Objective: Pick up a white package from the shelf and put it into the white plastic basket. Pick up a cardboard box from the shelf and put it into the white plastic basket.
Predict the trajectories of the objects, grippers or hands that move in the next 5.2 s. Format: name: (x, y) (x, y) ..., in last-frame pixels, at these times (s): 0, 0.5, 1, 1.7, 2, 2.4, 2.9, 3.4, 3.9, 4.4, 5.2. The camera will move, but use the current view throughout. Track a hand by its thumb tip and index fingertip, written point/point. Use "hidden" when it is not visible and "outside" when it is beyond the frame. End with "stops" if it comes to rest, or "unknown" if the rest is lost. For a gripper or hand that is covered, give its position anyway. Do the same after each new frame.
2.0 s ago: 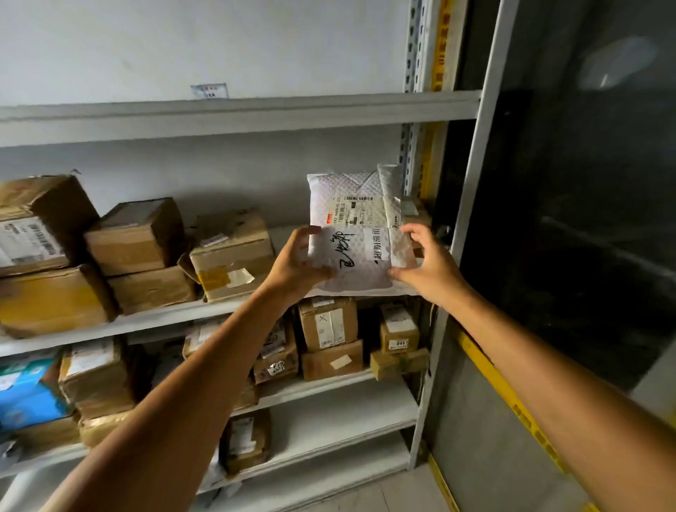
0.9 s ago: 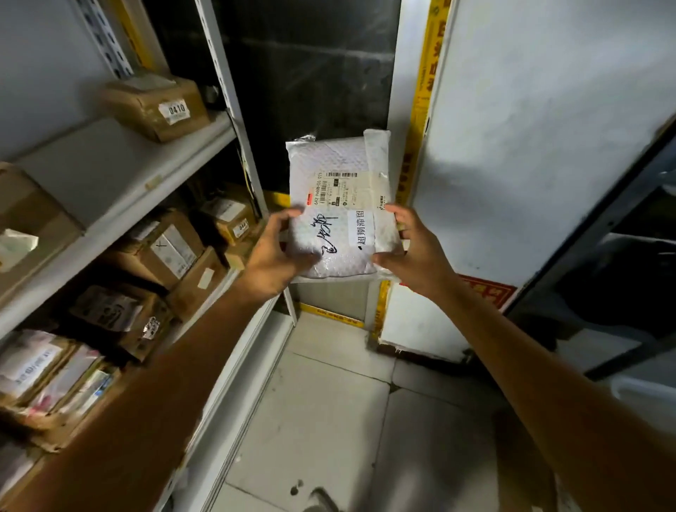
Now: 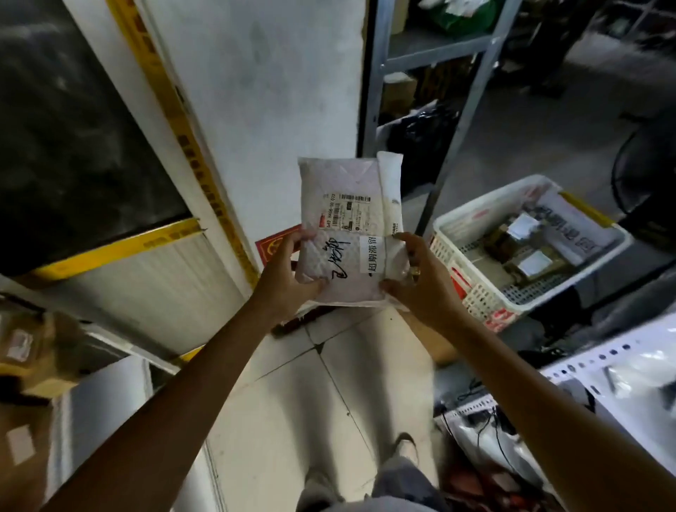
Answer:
white padded mailer package: (350, 230) (456, 219) (525, 194) (551, 184) (551, 199) (539, 222) (536, 217) (531, 215) (531, 215) (544, 200) (544, 200)
left hand: (332, 281)/(317, 236) (420, 256)/(426, 216) (484, 216)/(495, 180) (513, 193)/(527, 172) (516, 207)/(531, 188) (507, 229)/(521, 213) (508, 225)/(518, 209) (504, 222)/(512, 206) (507, 220)/(510, 209) (522, 182)/(525, 180) (471, 145)/(468, 138)
right hand: (380, 284)/(396, 236) (466, 276)/(495, 238) (530, 238)/(565, 209) (542, 210)/(579, 201) (546, 222)/(578, 215) (534, 245)/(559, 239) (532, 240)/(553, 232) (524, 235)/(545, 227) (529, 233)/(542, 229) (561, 200)/(571, 205) (520, 162)/(528, 158)

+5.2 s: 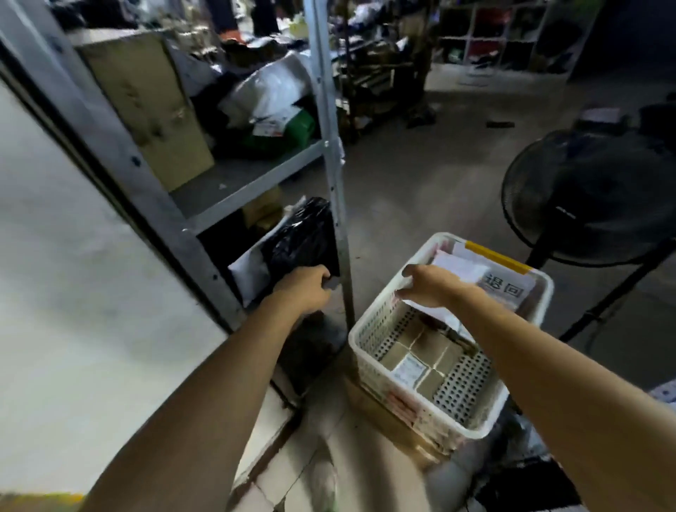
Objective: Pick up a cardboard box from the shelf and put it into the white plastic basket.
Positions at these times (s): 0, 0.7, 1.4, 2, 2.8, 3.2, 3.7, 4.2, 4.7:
left hand: (332, 289)/(328, 273) outside unknown
right hand: (397, 294)/(406, 277) outside unknown

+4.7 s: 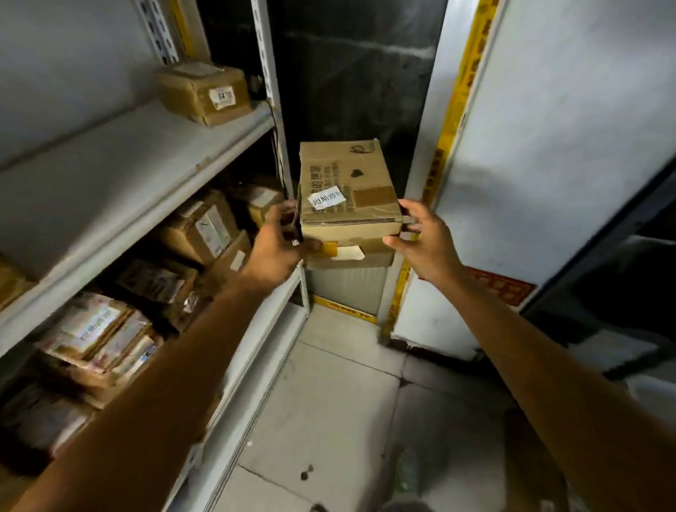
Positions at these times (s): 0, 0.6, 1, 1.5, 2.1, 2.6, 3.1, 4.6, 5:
cardboard box with printed heart: (348, 203) (490, 258) (604, 283) outside outside outside outside outside outside
left hand: (318, 248)/(300, 211) (449, 295)/(443, 253) (542, 305)/(548, 264) (627, 318)/(658, 289) outside outside outside outside outside
right hand: (384, 240)/(397, 203) (516, 309)/(536, 280) (617, 344)/(648, 323) outside outside outside outside outside outside

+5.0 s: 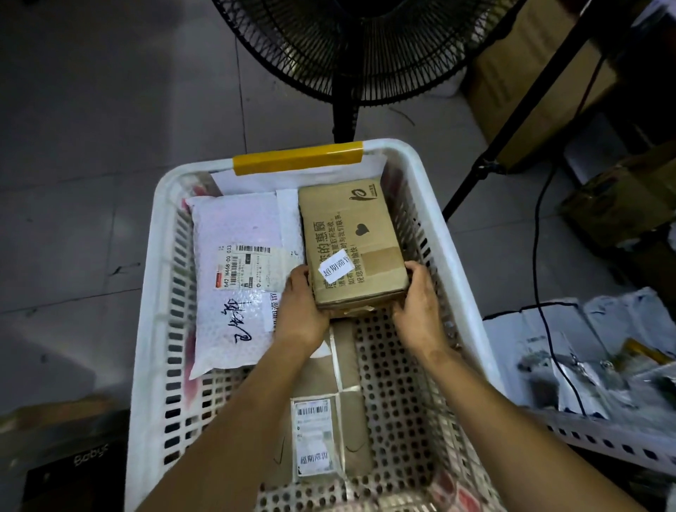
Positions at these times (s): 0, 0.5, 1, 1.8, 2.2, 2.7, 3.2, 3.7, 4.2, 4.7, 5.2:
cardboard box with printed heart: (353, 246) (346, 264) (366, 301) (366, 301) (366, 301) hidden hidden hidden hidden hidden hidden
left hand: (330, 310)/(309, 271) (325, 297)/(312, 261) (292, 284)/(275, 235) unknown
right hand: (398, 302)/(403, 264) (397, 293)/(394, 269) (431, 284)/(441, 259) unknown

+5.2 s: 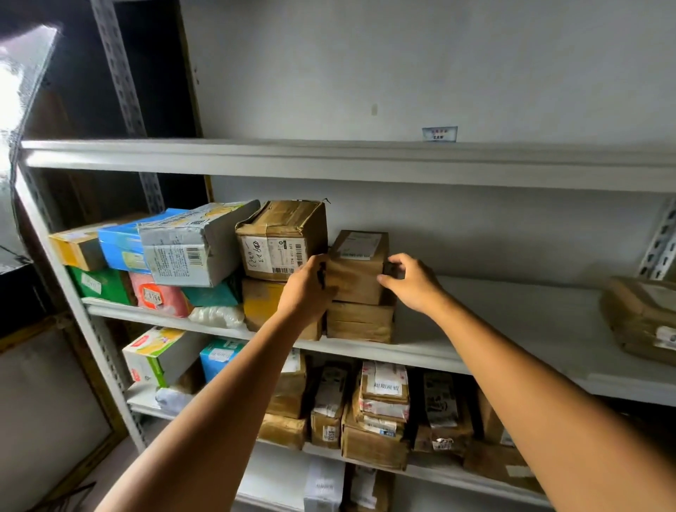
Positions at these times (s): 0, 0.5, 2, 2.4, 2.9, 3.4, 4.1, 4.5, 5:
small cardboard box with white shipping label: (356, 266) (371, 270) (534, 352) (607, 432) outside hidden hidden hidden hidden
left hand: (336, 288)/(328, 255) (350, 289)/(340, 256) (494, 385)/(485, 338) (552, 468)/(546, 412) outside/(628, 504) outside unknown
right hand: (377, 276)/(388, 260) (396, 285)/(403, 262) (565, 397)/(586, 358) (639, 508)/(674, 463) outside unknown

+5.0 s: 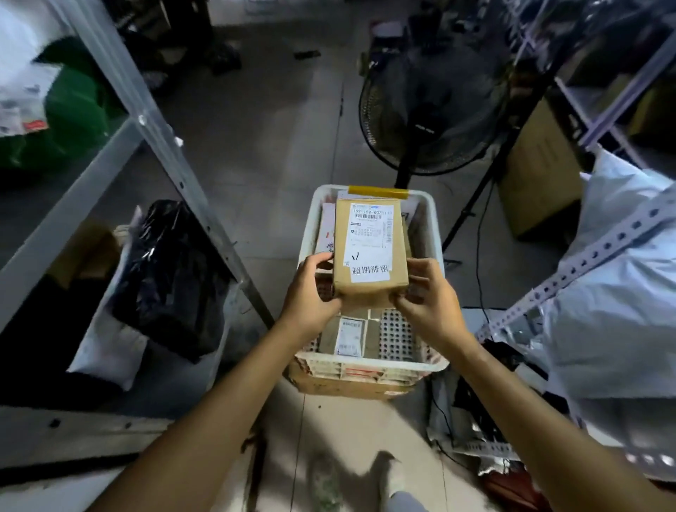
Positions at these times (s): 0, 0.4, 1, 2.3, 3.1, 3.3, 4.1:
small cardboard box with white shipping label: (370, 251) (397, 234) (409, 221) (395, 220) stops
left hand: (341, 301)/(330, 253) (372, 268)/(369, 234) (391, 246)/(387, 223) (381, 243)/(377, 224) (371, 216)/(367, 210) (371, 208)/(367, 202) (289, 307)/(278, 307)
right hand: (392, 294)/(402, 266) (413, 269)/(422, 246) (419, 247)/(428, 229) (408, 240)/(413, 225) (412, 219)/(416, 218) (409, 211)/(416, 207) (340, 282)/(340, 261)

